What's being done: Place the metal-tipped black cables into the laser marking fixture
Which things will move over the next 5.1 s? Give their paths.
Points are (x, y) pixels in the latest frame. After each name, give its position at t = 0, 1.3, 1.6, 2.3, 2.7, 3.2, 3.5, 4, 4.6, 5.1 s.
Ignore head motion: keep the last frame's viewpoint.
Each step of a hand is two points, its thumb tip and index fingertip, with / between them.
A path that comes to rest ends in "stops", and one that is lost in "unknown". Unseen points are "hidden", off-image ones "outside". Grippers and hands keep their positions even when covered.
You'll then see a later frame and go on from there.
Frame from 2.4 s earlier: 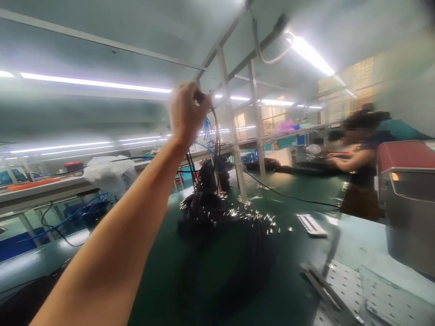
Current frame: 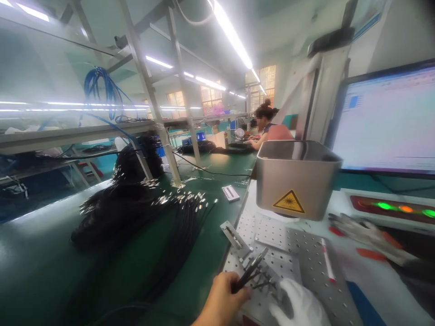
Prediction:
bunch of metal-tipped black cables: (243, 279) (251, 292) (251, 294) (248, 278) (249, 284) (249, 286) (249, 288) (245, 275) (246, 280) (250, 283)
left hand: (249, 290)/(238, 297) (258, 302)/(249, 311) (261, 306)/(250, 316) (249, 288)/(244, 289) (247, 293)/(241, 298) (255, 298)/(242, 301) (259, 294)/(244, 300) (246, 279)/(242, 289) (247, 286)/(242, 293) (249, 291)/(244, 295)
right hand: (280, 299)/(278, 282) (288, 313)/(268, 288) (287, 306)/(266, 291) (278, 291)/(268, 281) (280, 301)/(264, 286) (285, 301)/(263, 287) (272, 289)/(264, 283) (273, 281)/(266, 273) (273, 281)/(269, 275) (283, 298)/(260, 287)

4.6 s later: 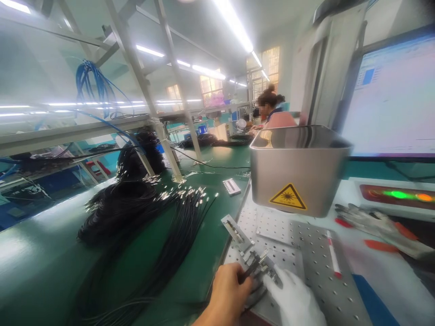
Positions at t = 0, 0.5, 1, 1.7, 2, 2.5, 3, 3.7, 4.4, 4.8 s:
bunch of metal-tipped black cables: (247, 273) (251, 276) (251, 277) (248, 271) (247, 277) (250, 280) (249, 282) (248, 277) (250, 280) (244, 278)
left hand: (247, 280)/(242, 287) (250, 284)/(245, 289) (250, 287)/(244, 290) (242, 281)/(240, 283) (236, 284)/(239, 286) (238, 287)/(241, 288) (240, 288)/(239, 291) (239, 270)/(238, 276) (241, 279)/(244, 280) (237, 265)/(240, 265)
right hand: (275, 273)/(272, 267) (285, 290)/(262, 279) (281, 290)/(262, 274) (284, 295)/(260, 273) (283, 294)/(260, 274) (283, 290)/(259, 273) (277, 277)/(260, 270) (266, 262)/(266, 259) (274, 272)/(253, 264) (273, 272)/(253, 263)

